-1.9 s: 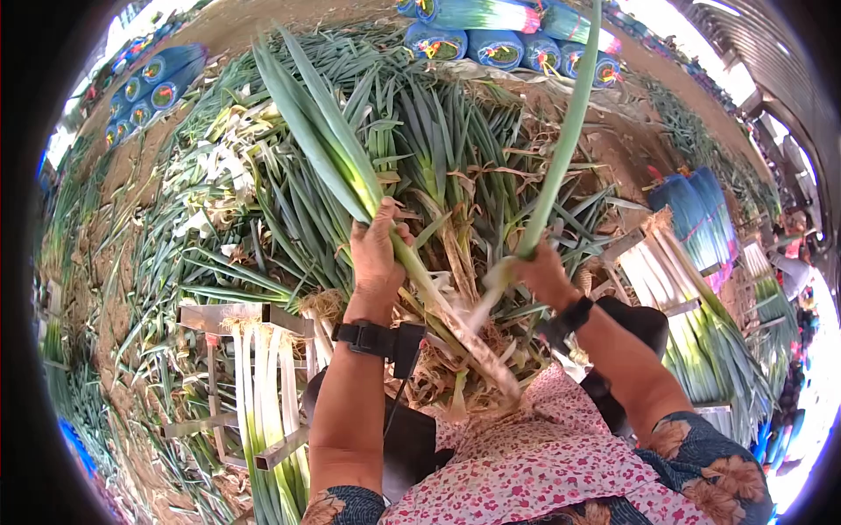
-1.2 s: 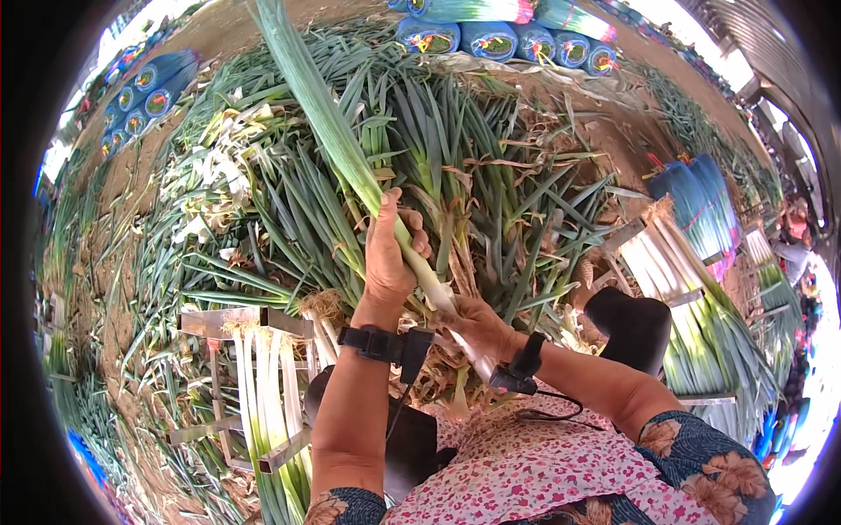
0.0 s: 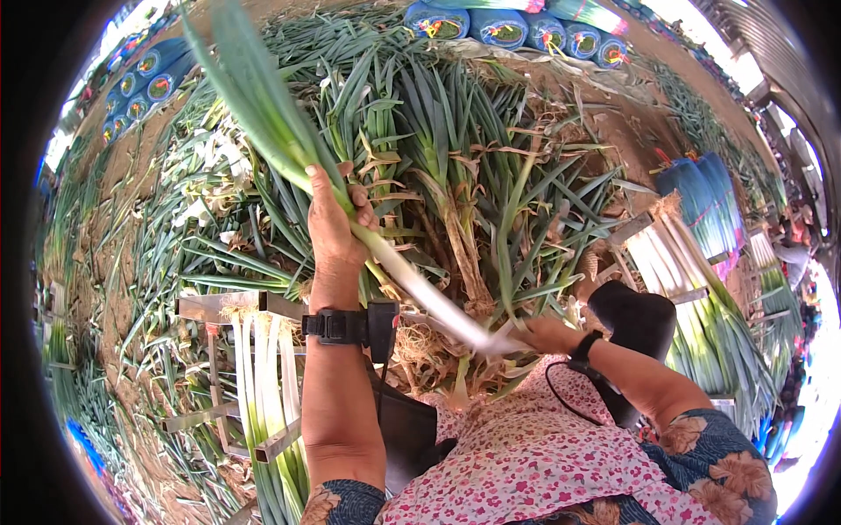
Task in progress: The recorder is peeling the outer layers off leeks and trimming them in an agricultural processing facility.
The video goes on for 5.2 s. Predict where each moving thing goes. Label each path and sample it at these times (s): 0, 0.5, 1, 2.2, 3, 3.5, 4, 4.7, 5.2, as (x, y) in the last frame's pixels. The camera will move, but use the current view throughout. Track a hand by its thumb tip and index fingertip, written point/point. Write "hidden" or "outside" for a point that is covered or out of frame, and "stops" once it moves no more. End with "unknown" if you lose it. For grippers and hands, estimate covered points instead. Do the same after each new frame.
leek with long white stalk: (335, 199) (346, 196) (369, 197) (340, 202) (401, 172) (388, 194) (386, 190) (275, 203) (264, 227)
left hand: (306, 169)/(352, 168) (346, 171)/(362, 185) (377, 169)/(381, 185) (300, 165)/(360, 167) (431, 208)/(440, 208) (365, 179)/(408, 169) (370, 176)/(408, 166) (259, 174)/(270, 179) (231, 205)/(245, 206)
right hand: (518, 334)/(520, 333) (441, 286)/(440, 269) (436, 276)/(437, 270) (515, 344)/(514, 340) (458, 292)/(468, 270) (433, 256)/(434, 242) (434, 261)/(438, 253) (561, 363)/(569, 356) (510, 338)/(519, 348)

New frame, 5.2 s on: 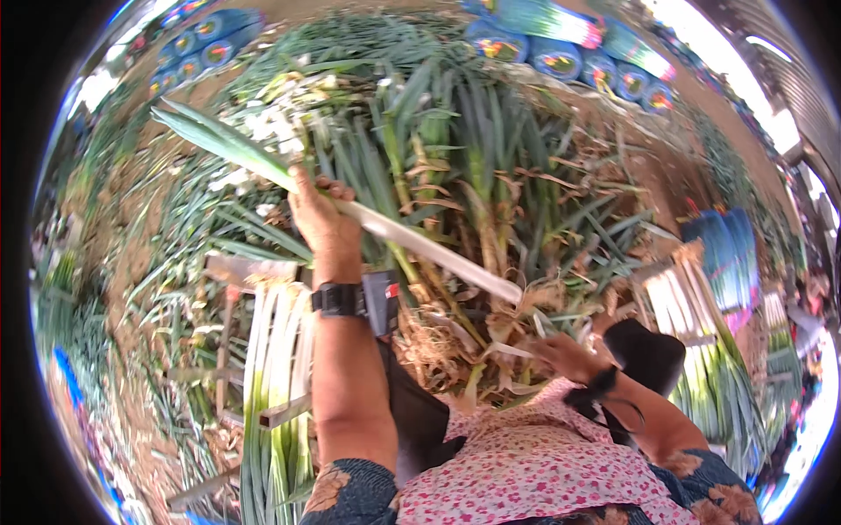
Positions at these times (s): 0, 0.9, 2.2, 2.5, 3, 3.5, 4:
leek with long white stalk: (322, 197) (231, 427) hidden hidden hidden hidden hidden
thick leek with fanned leaves: (484, 217) (484, 217) (484, 217) (503, 216) (519, 224) (556, 243) (577, 227)
left hand: (295, 168)/(306, 173) (224, 426)/(228, 419) (452, 201)/(457, 199) (449, 203)/(452, 201) (499, 242)/(511, 247) (472, 244)/(470, 246) (537, 183)/(542, 186)
right hand: (531, 351)/(537, 362) (555, 348)/(551, 344) (484, 310)/(504, 291) (501, 297)/(511, 293) (525, 315)/(516, 313) (575, 347)/(569, 348) (592, 405)/(595, 377)

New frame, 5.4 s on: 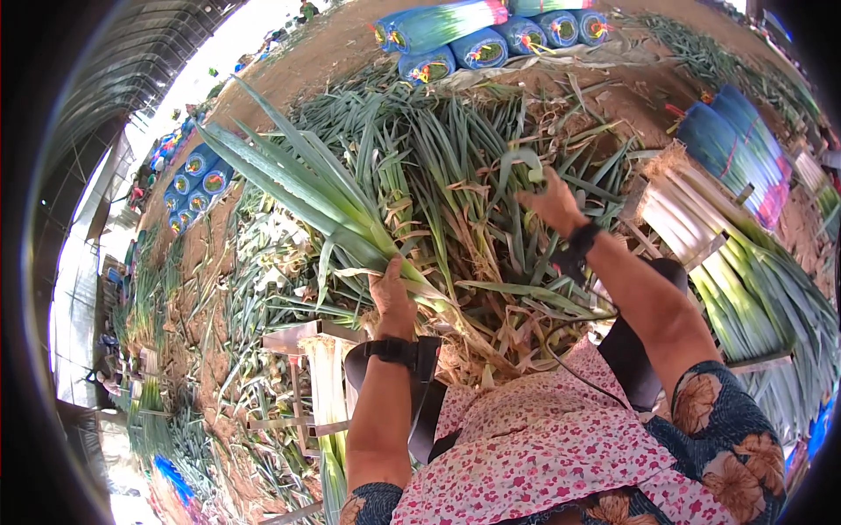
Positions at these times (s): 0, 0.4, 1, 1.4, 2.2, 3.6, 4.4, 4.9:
thick leek with fanned leaves: (392, 262) (425, 230) (403, 247) (335, 271) (384, 246) (367, 255) (302, 302) (274, 295)
bent green leek leaf: hidden (383, 184) (445, 206) (552, 240) hidden hidden hidden hidden
left hand: (399, 256)/(386, 249) (408, 246)/(404, 228) (401, 232)/(397, 229) (305, 253)/(325, 245) (352, 231)/(385, 222) (353, 237)/(376, 241) (290, 275)/(291, 286) (256, 268)/(262, 276)
right hand: (509, 203)/(529, 176) (443, 281)/(436, 251) (488, 272)/(477, 277) (556, 236)/(558, 226) (426, 278)/(419, 266) (440, 329)/(446, 317) (545, 387)/(546, 382) (533, 329)/(522, 290)

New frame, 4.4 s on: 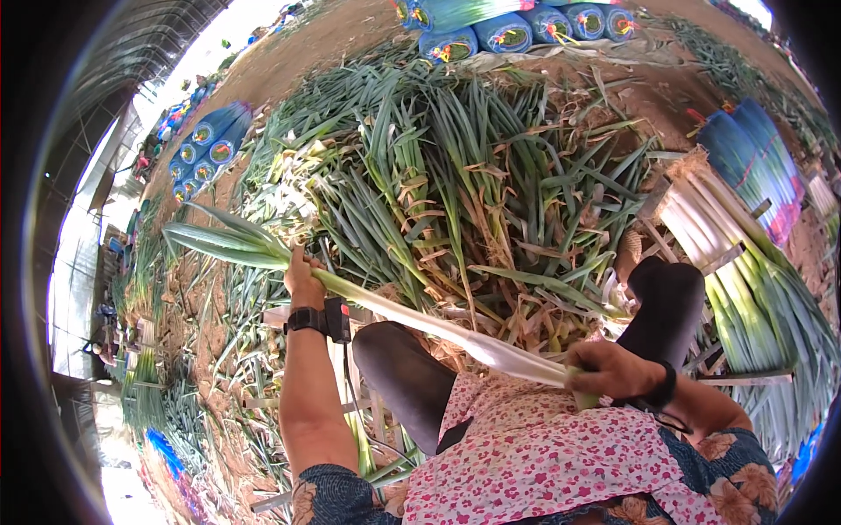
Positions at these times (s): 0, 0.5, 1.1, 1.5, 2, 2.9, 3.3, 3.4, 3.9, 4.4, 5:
thick leek with fanned leaves: (313, 273) (284, 263) (359, 225) (377, 229) (398, 223) (353, 231) (364, 233) (365, 233) (328, 246) (340, 231) (353, 219)
left hand: (302, 243)/(302, 255) (267, 234)/(273, 243) (394, 245)/(411, 230) (381, 230)/(381, 206) (412, 234)/(409, 208) (353, 229)/(358, 212) (374, 225)/(368, 224) (372, 221)/(364, 220) (331, 230)/(321, 228) (329, 218)/(338, 213) (342, 208)/(359, 203)
right hand: (569, 382)/(569, 377) (559, 321)/(552, 279) (476, 340)/(470, 313) (448, 280)/(449, 267) (456, 279)/(457, 266) (452, 293)/(451, 274) (446, 315)/(449, 301) (458, 312)/(463, 306) (513, 287)/(515, 256) (484, 272)/(473, 272) (441, 306)/(443, 284)

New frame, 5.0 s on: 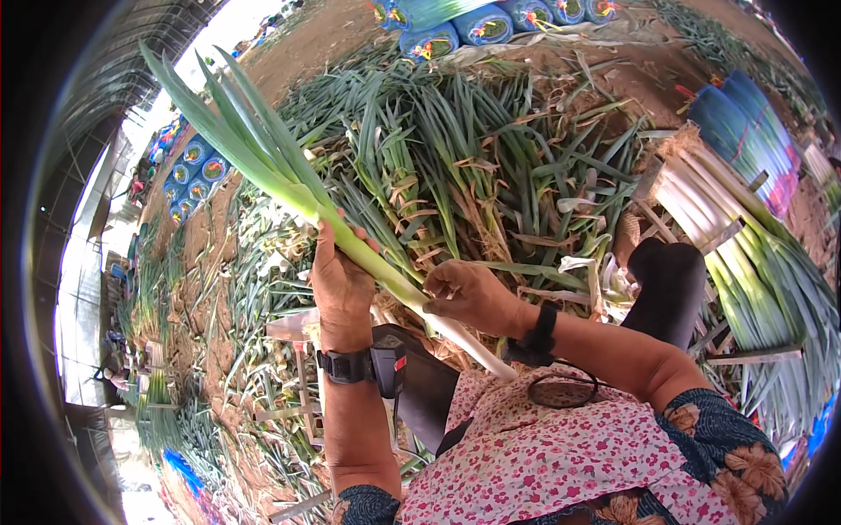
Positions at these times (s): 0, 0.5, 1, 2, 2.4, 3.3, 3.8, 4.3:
thick leek with fanned leaves: (335, 230) (339, 237) (343, 240) (329, 278) (298, 280) (272, 296) (272, 290) (267, 288)
left hand: (324, 220)/(340, 212) (335, 227)/(343, 226) (343, 229)/(353, 232) (351, 272)/(336, 261) (301, 270)/(299, 248) (264, 282)/(270, 282) (263, 274)/(268, 277) (266, 273)/(271, 274)
right hand: (432, 309)/(432, 286) (418, 308)/(424, 293) (419, 312)/(423, 298) (612, 184)/(603, 181) (472, 330)/(468, 323) (422, 365)/(428, 355) (488, 372)/(492, 364) (436, 355)/(441, 345)

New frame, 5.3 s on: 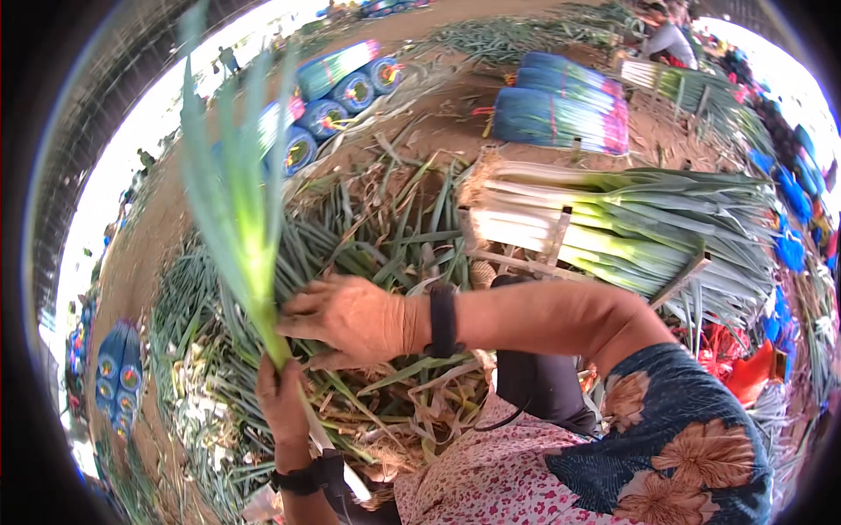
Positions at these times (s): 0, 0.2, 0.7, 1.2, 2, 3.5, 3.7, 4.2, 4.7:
thick leek with fanned leaves: (272, 335) (403, 234) (613, 143) (617, 175) (602, 177) hidden hidden hidden hidden
thin young leek: hidden hidden hidden hidden hidden (346, 396) (316, 403) (267, 399) (246, 430)
narrow green outer leaf: hidden hidden hidden hidden hidden hidden (259, 373) (242, 359) (454, 389)
left hand: (291, 364)/(287, 352) (370, 310)/(359, 284) (458, 267)/(456, 242) (407, 408)/(399, 404) (412, 418)/(407, 416) (270, 417)/(272, 415) (291, 407)/(295, 403) (255, 399)/(260, 396) (219, 445)/(222, 428)
right hand: (321, 362)/(293, 334) (413, 250)/(393, 237) (644, 147)/(633, 139) (639, 177)/(634, 170) (633, 184)/(633, 166) (351, 409)/(352, 410) (339, 432)/(335, 432) (310, 411)/(309, 412) (467, 336)/(463, 320)

